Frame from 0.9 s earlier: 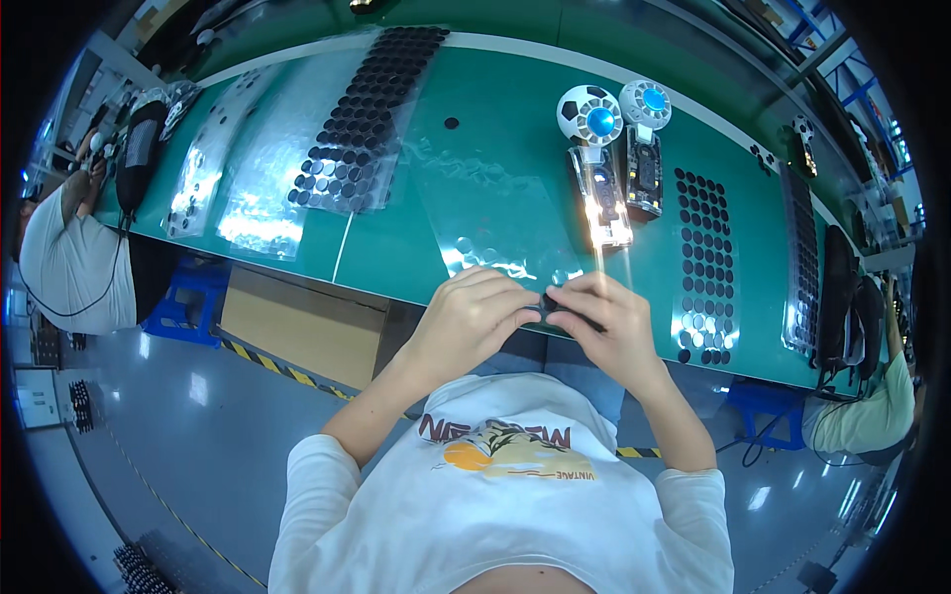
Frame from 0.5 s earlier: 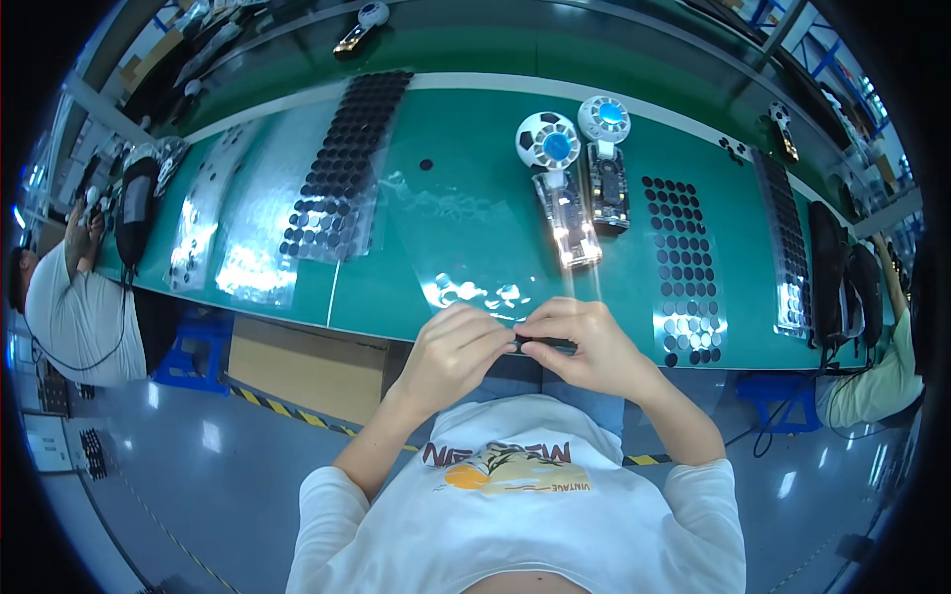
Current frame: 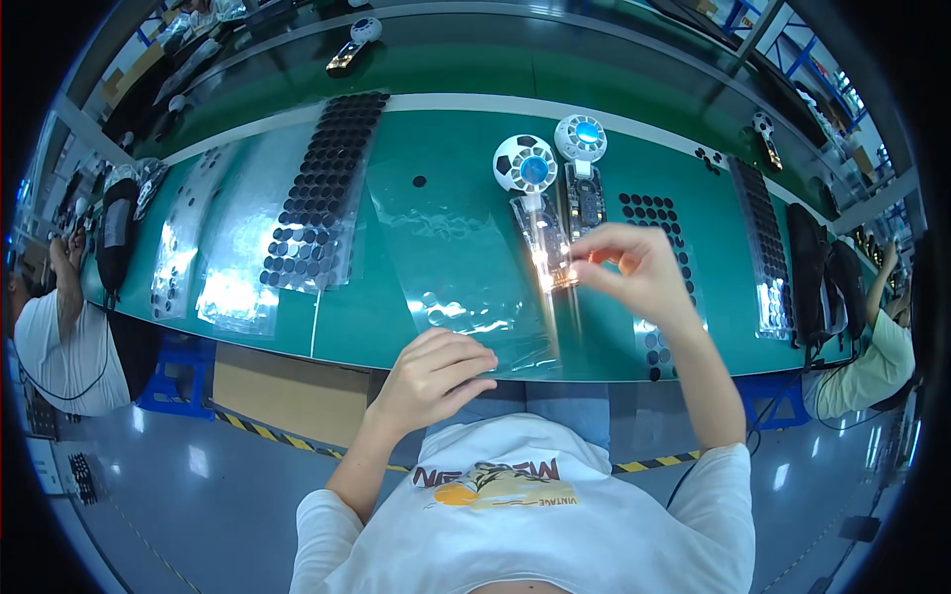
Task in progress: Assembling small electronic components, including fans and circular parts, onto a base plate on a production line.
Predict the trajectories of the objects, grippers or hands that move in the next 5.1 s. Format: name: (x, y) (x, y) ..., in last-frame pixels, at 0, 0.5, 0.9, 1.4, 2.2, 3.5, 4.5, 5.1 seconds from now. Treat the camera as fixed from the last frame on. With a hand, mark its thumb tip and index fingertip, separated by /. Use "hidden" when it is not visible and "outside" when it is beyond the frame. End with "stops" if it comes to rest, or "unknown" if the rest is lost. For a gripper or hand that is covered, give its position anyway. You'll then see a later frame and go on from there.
black round sticker: (571, 260) (553, 206) (542, 226) (539, 228) (542, 226) stops
black round sticker: (419, 181) (419, 181) (419, 181) (419, 181) (419, 181) (490, 350) (594, 240) (600, 187)
clear plastic backing sheet: (458, 276) (458, 276) (458, 276) (458, 276) (458, 276) (478, 376) (492, 358) (492, 358)
left hand: (489, 379)/(492, 364) (481, 392)/(481, 373) (452, 345)/(454, 330) (451, 347)/(453, 334) (451, 346)/(454, 332) (474, 374)/(474, 348) (478, 372)/(480, 344) (468, 367)/(472, 337)
right hand: (574, 270)/(566, 252) (565, 221)/(556, 210) (556, 224)/(544, 223) (556, 229)/(544, 227) (563, 233)/(546, 223) (503, 373)/(490, 355) (602, 247)/(597, 235) (610, 186)/(606, 180)

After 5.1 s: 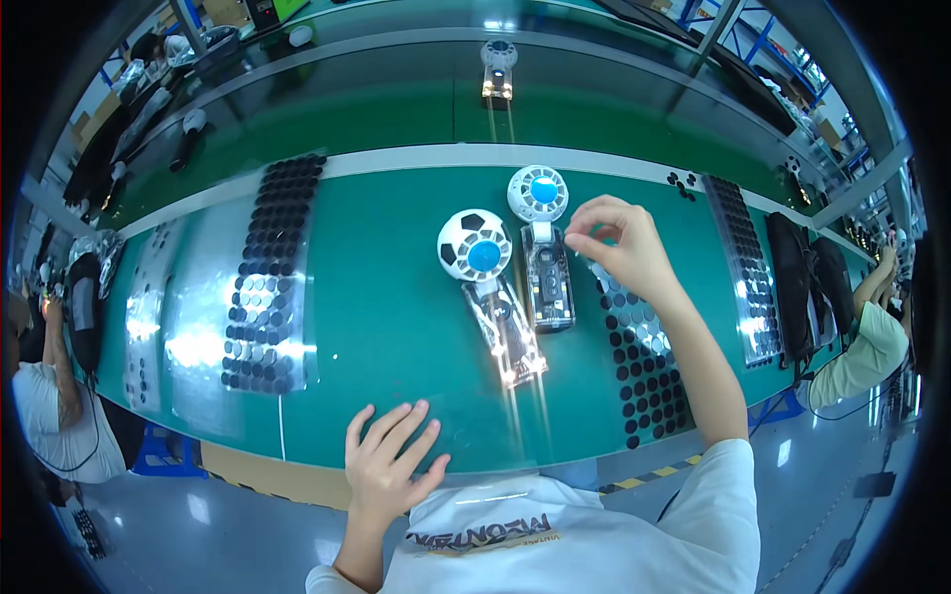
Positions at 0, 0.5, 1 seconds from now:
black round sticker: (566, 238) (552, 270) (548, 273)
left hand: (440, 454)/(439, 428) (441, 465)/(437, 442) (441, 471)/(434, 449)
right hand: (576, 244)/(571, 237) (562, 264)/(557, 262) (561, 263)/(556, 260)

